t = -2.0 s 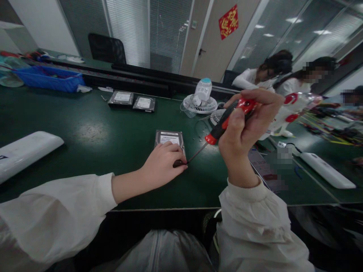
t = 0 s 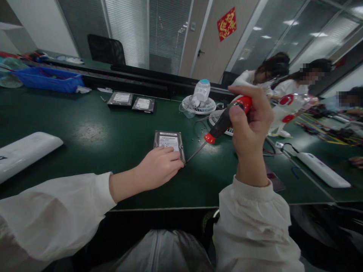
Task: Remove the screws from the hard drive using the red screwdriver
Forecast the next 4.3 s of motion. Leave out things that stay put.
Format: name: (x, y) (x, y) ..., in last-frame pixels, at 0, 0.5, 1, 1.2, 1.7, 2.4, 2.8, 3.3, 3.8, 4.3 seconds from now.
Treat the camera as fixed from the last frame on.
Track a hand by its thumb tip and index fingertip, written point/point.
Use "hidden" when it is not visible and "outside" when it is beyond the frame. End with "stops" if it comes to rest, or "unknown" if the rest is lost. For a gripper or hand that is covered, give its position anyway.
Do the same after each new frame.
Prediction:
left hand: (179, 166)/(179, 167) (179, 166)/(180, 166) (179, 167)/(180, 167) (179, 166)/(180, 167) (180, 173)/(180, 169) stops
right hand: (234, 106)/(226, 89) (250, 104)/(226, 88) (235, 104)/(226, 91) (244, 105)/(228, 86) (228, 107)/(226, 96) (222, 106)/(223, 95) (220, 110)/(223, 88) (223, 108)/(226, 89) (219, 111)/(222, 92) (218, 110)/(221, 96)

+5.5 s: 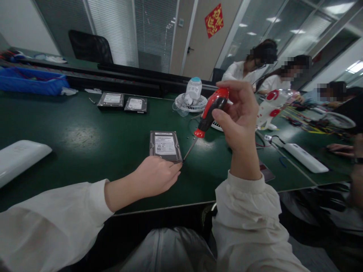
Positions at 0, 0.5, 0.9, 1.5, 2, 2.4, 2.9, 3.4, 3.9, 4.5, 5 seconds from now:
right hand: (208, 109)/(215, 89) (208, 110)/(222, 88) (208, 110)/(217, 88) (203, 112)/(213, 86) (201, 113)/(219, 84) (199, 115)/(216, 84) (204, 112)/(214, 84) (206, 110)/(214, 83) (206, 111)/(219, 86) (207, 111)/(220, 86) (203, 113)/(219, 85)

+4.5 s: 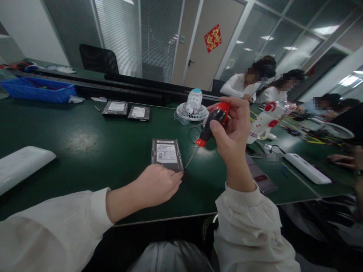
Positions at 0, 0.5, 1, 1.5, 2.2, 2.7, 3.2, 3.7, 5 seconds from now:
red and black screwdriver: (208, 130) (206, 131) (205, 130) (206, 131) (209, 132) stops
right hand: (209, 123)/(220, 101) (205, 125)/(219, 100) (201, 129)/(217, 100) (203, 127)/(219, 102) (213, 125)/(221, 102) (217, 127)/(218, 104) (218, 125)/(215, 109) (206, 127)/(224, 103) (204, 127)/(225, 104)

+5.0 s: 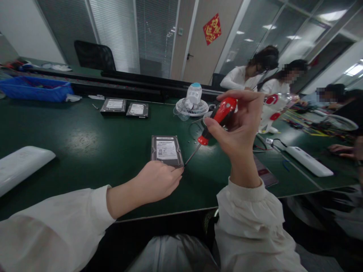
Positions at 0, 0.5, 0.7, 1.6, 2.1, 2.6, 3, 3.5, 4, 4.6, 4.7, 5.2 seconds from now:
right hand: (204, 121)/(226, 96) (207, 122)/(221, 94) (212, 122)/(220, 96) (209, 119)/(229, 91) (221, 117)/(221, 91) (210, 119)/(223, 95) (213, 119)/(220, 90) unknown

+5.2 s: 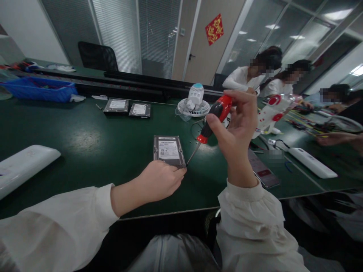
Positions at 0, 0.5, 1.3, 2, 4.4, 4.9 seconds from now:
red and black screwdriver: (209, 126) (209, 126) (209, 126) (209, 125) (304, 159) (279, 141)
left hand: (182, 177)/(184, 172) (182, 176)/(184, 172) (182, 176)/(184, 172) (182, 177)/(184, 172) (195, 144)/(190, 146) (187, 132)/(188, 136)

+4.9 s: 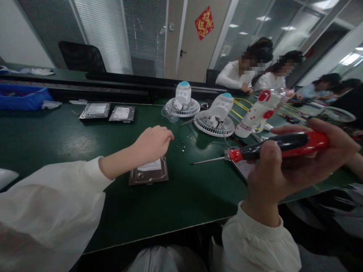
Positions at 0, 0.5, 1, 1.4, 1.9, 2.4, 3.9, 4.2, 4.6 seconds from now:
red and black screwdriver: (262, 150) (207, 105) (195, 114) (189, 116) (187, 116) (184, 117) (169, 115) (172, 118) (174, 116)
left hand: (170, 137)/(172, 141) (168, 184)/(168, 171) (170, 183)/(170, 164) (171, 183)/(170, 162) stops
right hand: (266, 144)/(311, 117) (195, 108)/(216, 55) (200, 105)/(214, 75) (194, 109)/(205, 83) (190, 111)/(202, 84) (186, 111)/(195, 86) (169, 104)/(155, 94) (169, 103)/(158, 97) (176, 107)/(159, 95)

